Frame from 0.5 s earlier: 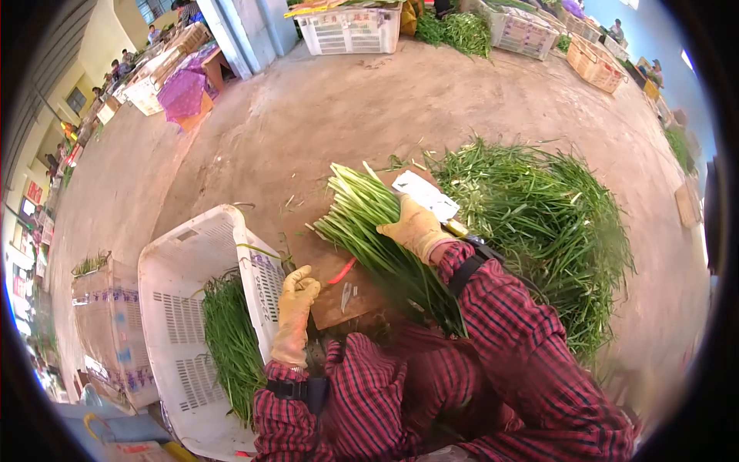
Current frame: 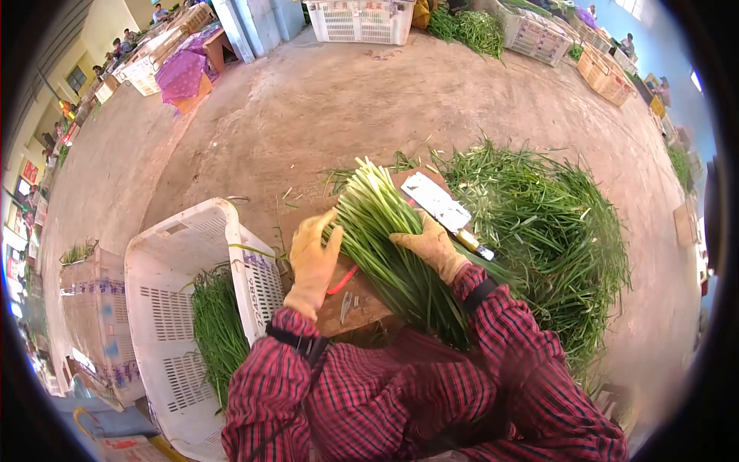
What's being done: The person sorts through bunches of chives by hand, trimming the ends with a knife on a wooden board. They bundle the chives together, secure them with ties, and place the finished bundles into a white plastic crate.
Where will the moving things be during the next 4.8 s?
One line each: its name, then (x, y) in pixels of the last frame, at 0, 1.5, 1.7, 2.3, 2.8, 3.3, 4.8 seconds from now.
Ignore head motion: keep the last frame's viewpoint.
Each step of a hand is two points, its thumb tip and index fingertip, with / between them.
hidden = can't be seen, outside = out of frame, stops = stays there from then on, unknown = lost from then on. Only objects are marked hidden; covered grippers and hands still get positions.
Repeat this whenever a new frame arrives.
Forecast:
bunch of green chives: (393, 260) (392, 264) (397, 268) (437, 352) (442, 411) (465, 423) outside
left hand: (338, 231)/(329, 214) (134, 207)/(121, 192) (177, 238)/(168, 216) (413, 330)/(407, 288) (423, 396)/(413, 344) (456, 407)/(427, 334) unknown
right hand: (394, 234)/(405, 215) (396, 234)/(408, 214) (403, 239)/(415, 215) (409, 369)/(437, 308) (459, 392)/(469, 377) (445, 412)/(458, 398) outside

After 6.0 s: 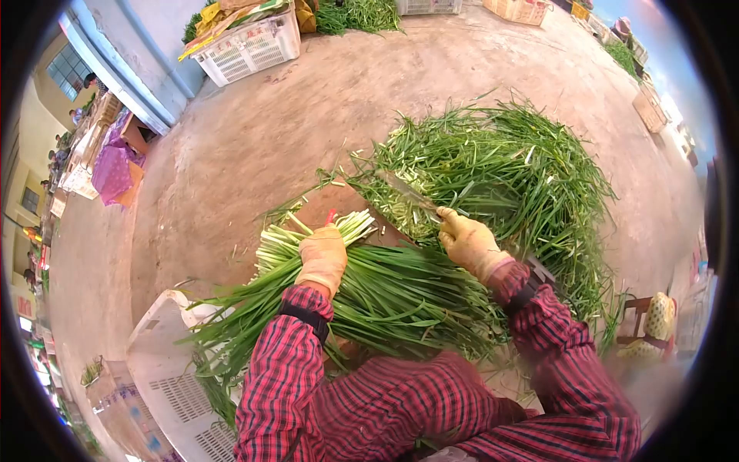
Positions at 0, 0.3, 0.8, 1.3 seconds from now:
steel cleaver: (413, 195) (378, 216) (355, 207) (349, 202)
right hand: (439, 230)/(436, 213) (405, 246)/(405, 237) (375, 234)/(382, 228) (369, 233)/(378, 227)

